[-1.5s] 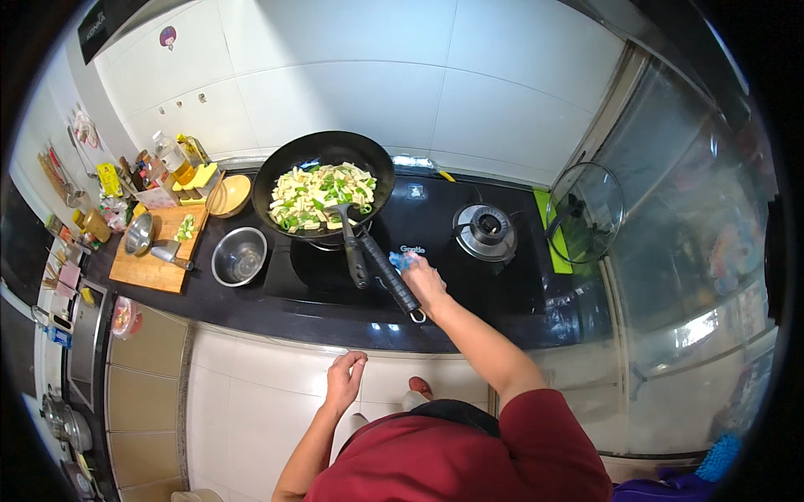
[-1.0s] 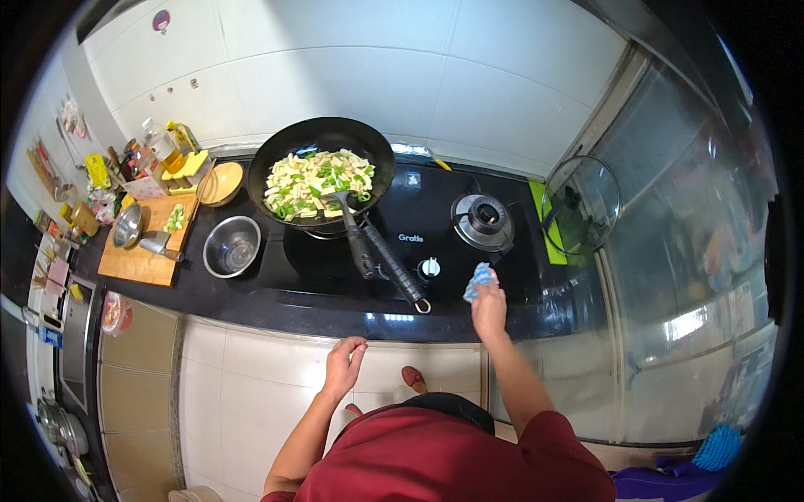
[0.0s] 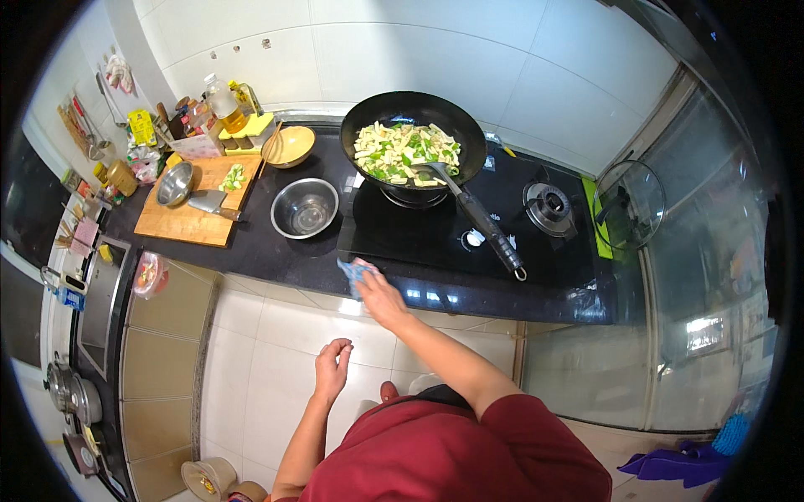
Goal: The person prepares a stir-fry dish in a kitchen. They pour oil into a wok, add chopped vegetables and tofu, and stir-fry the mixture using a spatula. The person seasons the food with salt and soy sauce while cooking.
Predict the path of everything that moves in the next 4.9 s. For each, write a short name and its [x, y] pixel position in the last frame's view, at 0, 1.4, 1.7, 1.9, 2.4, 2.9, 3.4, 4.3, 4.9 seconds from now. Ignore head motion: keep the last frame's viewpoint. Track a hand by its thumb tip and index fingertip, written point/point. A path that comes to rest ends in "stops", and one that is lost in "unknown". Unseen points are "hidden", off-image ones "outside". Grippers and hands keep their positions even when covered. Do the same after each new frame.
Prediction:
blue and pink dishcloth: [356, 274] [315, 253] stops
black-handled spatula: [457, 191] [457, 191] [454, 184] [415, 162] [435, 140] [456, 141] [431, 142] [479, 143] [414, 145]
left hand: [349, 347]/[350, 343] [290, 231]/[292, 236] [292, 236]/[290, 235] [293, 237]/[292, 235] [284, 248]/[282, 246] [277, 254]/[276, 252] [293, 251]/[292, 249] [281, 265]/[280, 264] [291, 258]/[290, 256]
right hand: [373, 296]/[364, 282] [403, 228]/[407, 192] [485, 238]/[486, 201] [452, 206]/[450, 179] [467, 159]/[470, 158] [476, 154]/[474, 152] [494, 160]/[471, 151] [498, 151]/[500, 150] [461, 165]/[447, 150]

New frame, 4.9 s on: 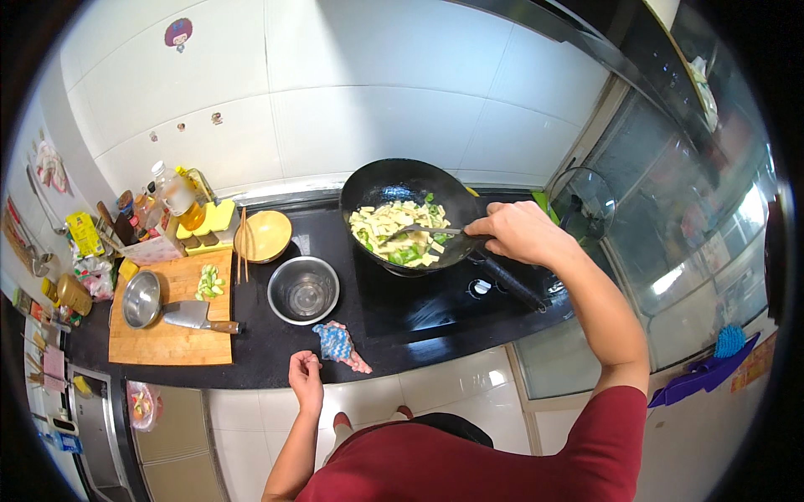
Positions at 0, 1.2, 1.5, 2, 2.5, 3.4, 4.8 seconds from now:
black-handled spatula: [442, 231] [419, 194] [418, 229] [456, 254] [475, 243] [438, 253] [438, 253]
left hand: [312, 357]/[311, 356] [301, 368]/[300, 365] [300, 356]/[299, 355] [295, 355]/[294, 351] [291, 357]/[290, 354] [251, 333]/[248, 328] [198, 223]/[168, 212]
right hand: [493, 243]/[473, 230] [449, 209]/[441, 197] [464, 247]/[443, 237] [504, 269]/[485, 252] [531, 256]/[511, 238] [284, 268]/[286, 261] [236, 232]/[249, 227]

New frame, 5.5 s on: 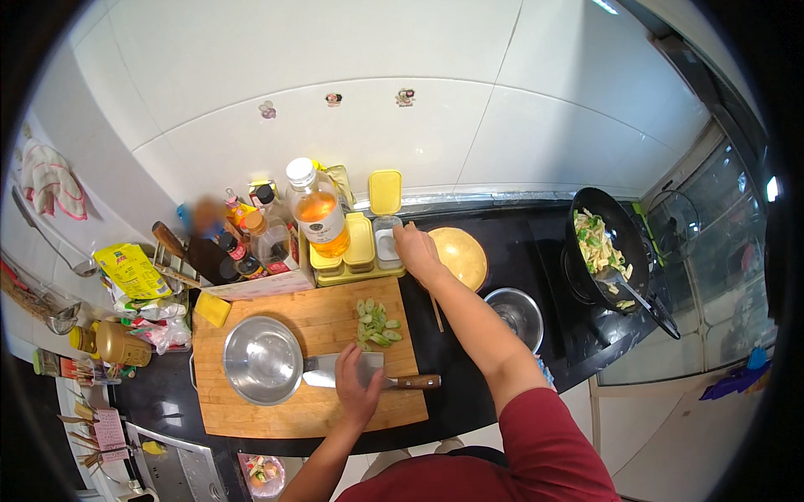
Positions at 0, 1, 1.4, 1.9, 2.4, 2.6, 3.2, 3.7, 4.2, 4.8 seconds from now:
white plastic spoon: [391, 243] [413, 237] [584, 224] [655, 218] [664, 214] [663, 226] [614, 232] [431, 240] [645, 227] [642, 229]
left hand: [380, 370]/[361, 348] [388, 373]/[377, 359] [450, 375]/[444, 362] [492, 383]/[489, 370] [500, 383]/[498, 370] [493, 385]/[490, 372] [486, 386]/[484, 374] [414, 395]/[405, 384] [420, 383]/[416, 369] [430, 384]/[424, 371]
right hand: [401, 239]/[402, 238] [443, 235]/[445, 240] [607, 235]/[607, 238] [666, 222]/[664, 222] [673, 217]/[672, 217] [676, 230]/[674, 228] [631, 236]/[631, 241] [468, 238]/[467, 242] [650, 240]/[652, 240] [651, 241]/[651, 241]

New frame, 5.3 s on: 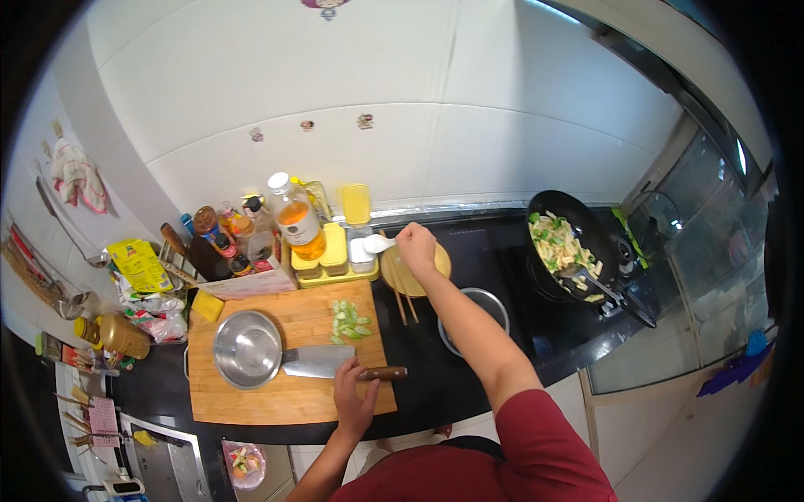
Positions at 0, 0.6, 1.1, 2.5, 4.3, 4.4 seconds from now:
black-handled spatula: [598, 285] [598, 285] [598, 285] [620, 268] [607, 287] [596, 269]
yellow salt box lid: [356, 203] [359, 205] [359, 240] stops
left hand: [375, 382]/[364, 369] [345, 393]/[332, 381] [356, 381]/[346, 367] [504, 380]/[503, 367] [493, 379]/[491, 364] [490, 380]/[489, 365]
right hand: [401, 232]/[403, 236] [370, 193]/[377, 193] [415, 264]/[426, 244] [643, 277]/[636, 264] [630, 306]/[628, 295] [622, 296]/[619, 287]

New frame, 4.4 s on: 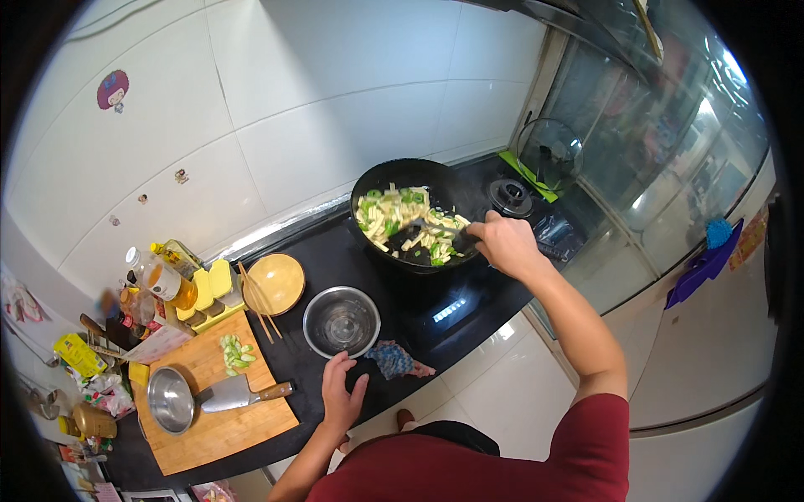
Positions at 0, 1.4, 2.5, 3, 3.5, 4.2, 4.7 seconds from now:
black-handled spatula: [437, 228] [418, 205] [465, 260] stops
soy sauce bottle with red and white label: [138, 305] [138, 305] [138, 305] [138, 305] [142, 309] [111, 313] [236, 380]
small orange bottle cap: [121, 303] [121, 303] [121, 303] [121, 303] [103, 302] [73, 299] [169, 350]
left hand: [365, 377]/[354, 363] [348, 389]/[336, 377] [290, 387]/[274, 377] [188, 369]/[175, 362] [144, 297]/[132, 288] [84, 295]/[75, 287] [190, 367]/[176, 339]
right hand: [485, 245]/[480, 236] [462, 220]/[450, 204] [337, 308]/[343, 307] [229, 387]/[234, 384] [242, 378]/[248, 376] [239, 377]/[242, 373] [274, 419]/[244, 347]

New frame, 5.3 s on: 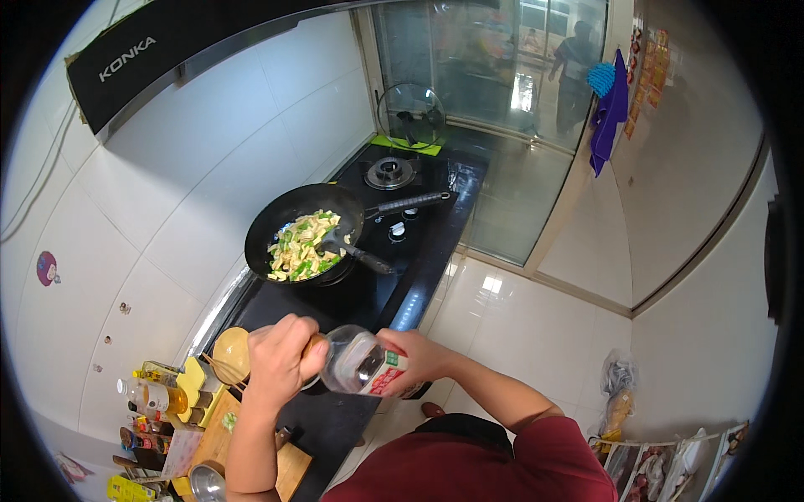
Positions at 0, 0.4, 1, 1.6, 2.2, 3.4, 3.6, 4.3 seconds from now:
soy sauce bottle with red and white label: [364, 363] [432, 339] [440, 317] [383, 201] [354, 199] [356, 201] [357, 203] [370, 180]
small orange bottle cap: [310, 348] [374, 320] [314, 302] [310, 370] [296, 380] stops
left hand: [332, 339]/[313, 335] [386, 349]/[388, 302] [319, 306]/[317, 306] [317, 372]/[311, 366] [306, 382]/[296, 376] [308, 381]/[295, 374] stops
right hand: [385, 395]/[378, 353] [436, 373]/[444, 327] [446, 355]/[458, 315] [402, 225]/[413, 192] [369, 217]/[376, 185] [371, 218]/[379, 186] [373, 220]/[379, 188] [365, 195]/[379, 177]

